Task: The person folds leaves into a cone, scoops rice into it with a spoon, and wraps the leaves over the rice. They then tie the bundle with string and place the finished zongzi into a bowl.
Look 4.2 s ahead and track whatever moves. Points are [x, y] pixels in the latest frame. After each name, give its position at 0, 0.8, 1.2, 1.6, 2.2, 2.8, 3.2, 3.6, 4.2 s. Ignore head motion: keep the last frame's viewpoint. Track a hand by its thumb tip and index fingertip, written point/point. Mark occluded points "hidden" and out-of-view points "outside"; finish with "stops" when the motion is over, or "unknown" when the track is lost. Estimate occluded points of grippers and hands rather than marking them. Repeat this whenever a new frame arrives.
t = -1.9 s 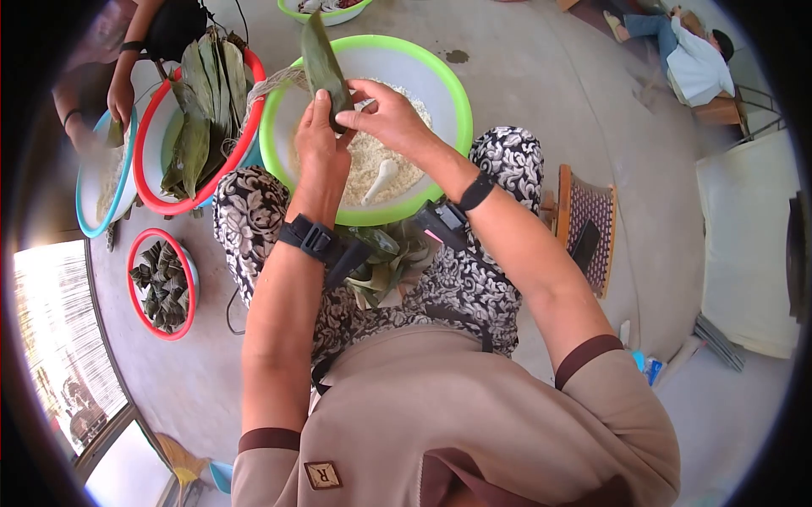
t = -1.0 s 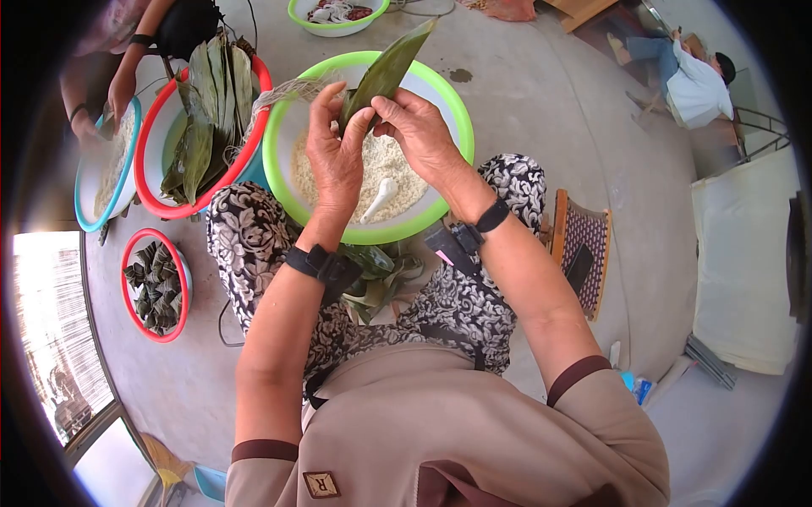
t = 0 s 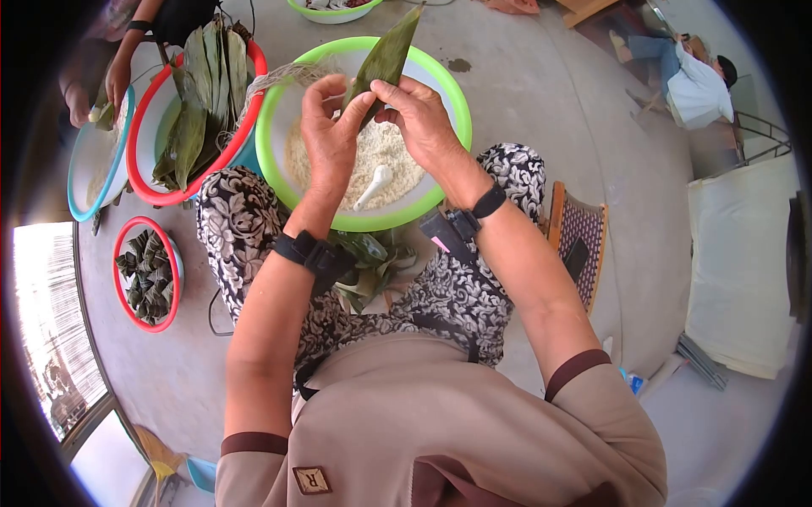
green leaf-wrapped zongzi: [377, 76] [385, 85] [390, 81] [364, 100] [367, 121] [364, 124] [364, 126] [360, 127] [357, 130]
left hand: [368, 97]/[349, 85] [378, 106]/[369, 92] [376, 104]/[365, 95] [343, 98]/[368, 112] [350, 100]/[378, 116] [348, 99]/[364, 112] [350, 100]/[360, 109] [345, 101]/[346, 108] [342, 102]/[359, 114]
right hand: [381, 84]/[368, 86] [387, 94]/[377, 89] [388, 94]/[378, 95] [412, 84]/[413, 65] [396, 98]/[385, 90] [386, 123]/[380, 130] [376, 118]/[381, 135] [367, 114]/[366, 129] [366, 114]/[362, 127]

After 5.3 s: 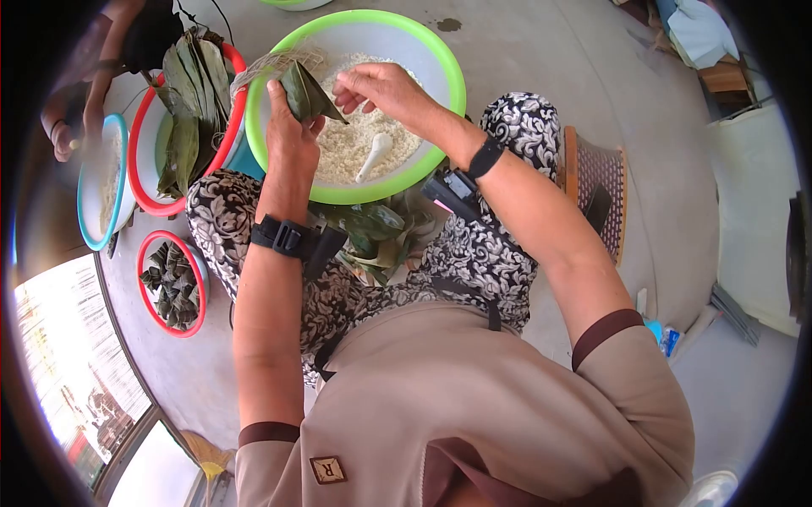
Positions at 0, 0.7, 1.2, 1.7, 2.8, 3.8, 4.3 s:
green leaf-wrapped zongzi: [306, 95] [294, 101] [296, 102] [303, 96] [322, 95] [325, 92] [319, 100]
left hand: [269, 85]/[302, 82] [257, 99]/[295, 87] [261, 100]/[301, 88] [269, 96]/[310, 88] [296, 81]/[331, 83] [303, 76]/[323, 91] [301, 90]/[310, 114]
right hand: [341, 76]/[337, 91] [327, 110]/[326, 108] [333, 111]/[332, 106] [338, 99]/[330, 99] [340, 94]/[335, 90] [333, 88]/[334, 90] [329, 101]/[329, 103]

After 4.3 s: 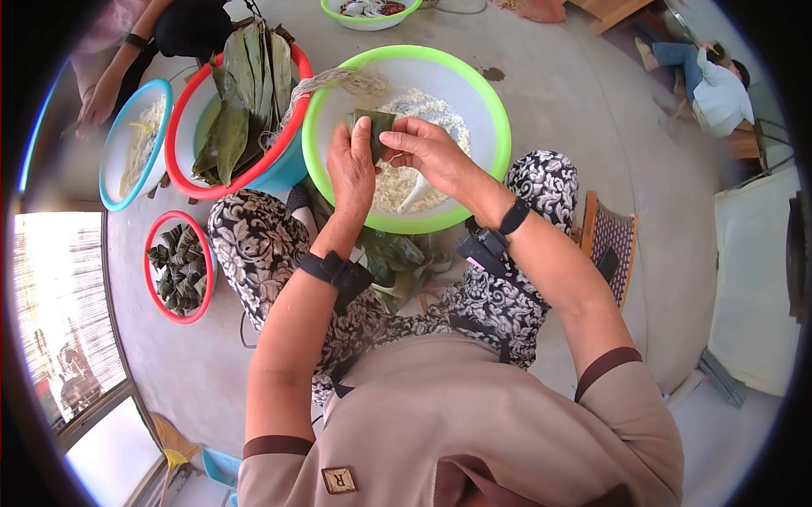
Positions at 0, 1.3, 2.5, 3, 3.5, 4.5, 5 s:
green leaf-wrapped zongzi: [377, 132] [329, 128] [317, 90] [381, 106] [370, 102] [398, 110] [405, 122]
length of white string: hidden [372, 95] [458, 83] [392, 125] [410, 101] [418, 103] [427, 122]
left hand: [363, 118]/[365, 143] [304, 113]/[331, 116] [306, 64]/[328, 81] [383, 82]/[391, 102] [362, 78]/[385, 92] [395, 84]/[413, 101] [414, 116]/[387, 120]
right hand: [388, 135]/[385, 136] [400, 98]/[402, 103] [558, 71]/[562, 78] [410, 114]/[401, 111] [430, 104]/[434, 107] [422, 102]/[422, 106] [446, 114]/[447, 111]

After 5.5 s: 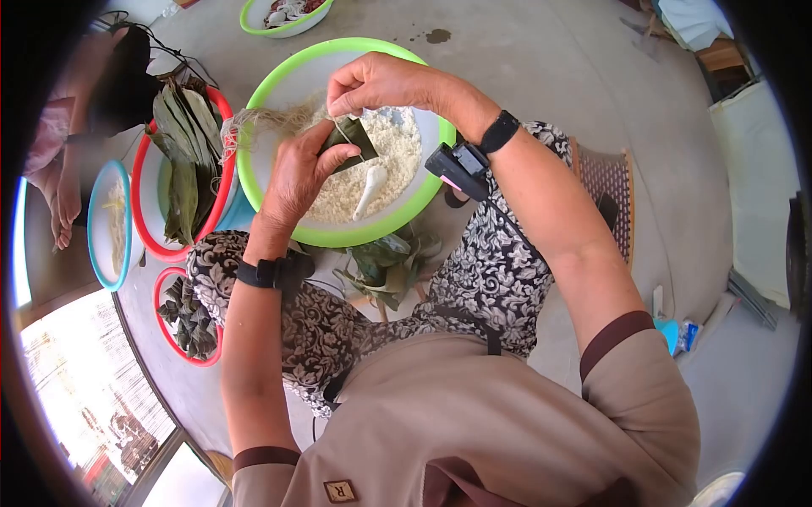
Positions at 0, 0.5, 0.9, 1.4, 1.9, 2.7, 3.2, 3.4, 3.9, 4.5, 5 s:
green leaf-wrapped zongzi: [350, 141] [297, 114] [285, 116] [298, 98] [292, 115] [292, 101] [301, 102] [303, 114] [365, 137] [300, 111] [345, 144]
length of white string: [341, 131] [304, 110] [293, 105] [298, 85] [307, 107] [294, 94] [305, 94] [314, 111] [361, 134] [305, 112] [342, 143]
left hand: [363, 152]/[342, 134] [274, 102]/[289, 108] [256, 100]/[286, 104] [285, 102]/[292, 101] [297, 125]/[274, 116] [281, 110]/[282, 108] [287, 117]/[284, 111] [300, 131]/[288, 116] [348, 161]/[341, 129] [292, 132]/[279, 127] [330, 158]/[328, 135]
right hand: [334, 114]/[339, 115] [313, 99]/[305, 109] [310, 111]/[309, 116] [312, 94]/[318, 105] [333, 120]/[342, 118] [307, 118]/[317, 117] [321, 123]/[328, 124] [332, 135]/[333, 132] [335, 107]/[339, 108] [332, 134]/[338, 131] [336, 120]/[342, 118]

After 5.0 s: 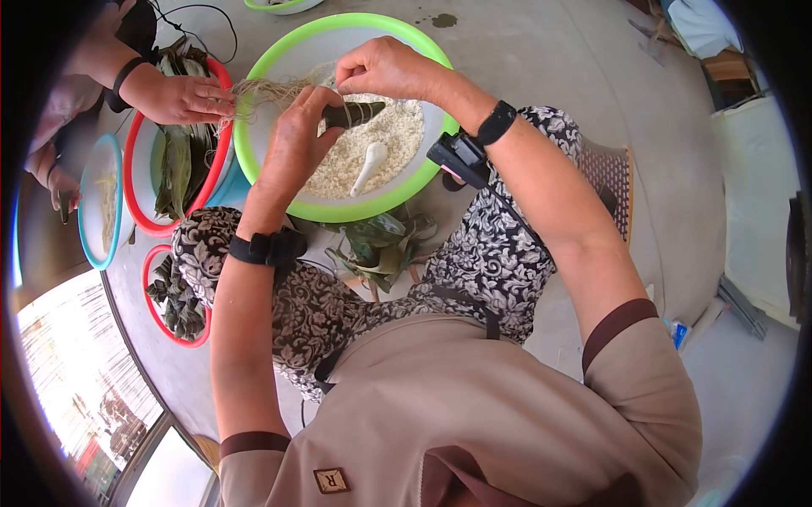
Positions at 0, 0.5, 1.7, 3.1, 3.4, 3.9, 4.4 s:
green leaf-wrapped zongzi: [351, 114] hidden hidden [342, 208] [335, 212] [340, 209] [339, 207]
length of white string: [349, 113] hidden hidden [332, 198] stops
left hand: [335, 128]/[336, 104] [294, 90]/[301, 86] [329, 197]/[323, 186] [326, 213]/[328, 202] [318, 202]/[316, 197] [329, 190]/[326, 194] [328, 188]/[333, 178]
right hand: [344, 89]/[350, 88] [336, 94]/[341, 100] [335, 163]/[337, 165] [339, 200]/[334, 195] [339, 202]/[331, 195] [334, 202]/[333, 195] [339, 202]/[341, 198]

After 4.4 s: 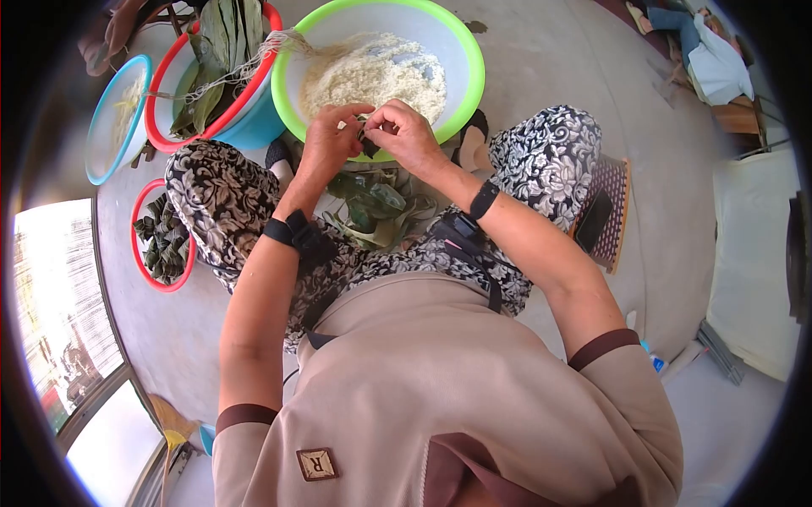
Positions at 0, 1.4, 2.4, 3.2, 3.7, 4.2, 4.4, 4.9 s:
left hand: [363, 119]/[368, 114] [367, 134]/[369, 124] [353, 130]/[357, 135] [348, 133]/[353, 138] [346, 135]/[347, 140] [343, 135]/[343, 139] [346, 134]/[345, 139] [353, 133]/[350, 132]
right hand: [370, 133]/[373, 130] [372, 116]/[371, 121] [370, 123]/[370, 122] [362, 138]/[368, 133] [367, 135]/[373, 132] [365, 132]/[370, 132] [362, 132]/[365, 132] [362, 126]/[370, 125]

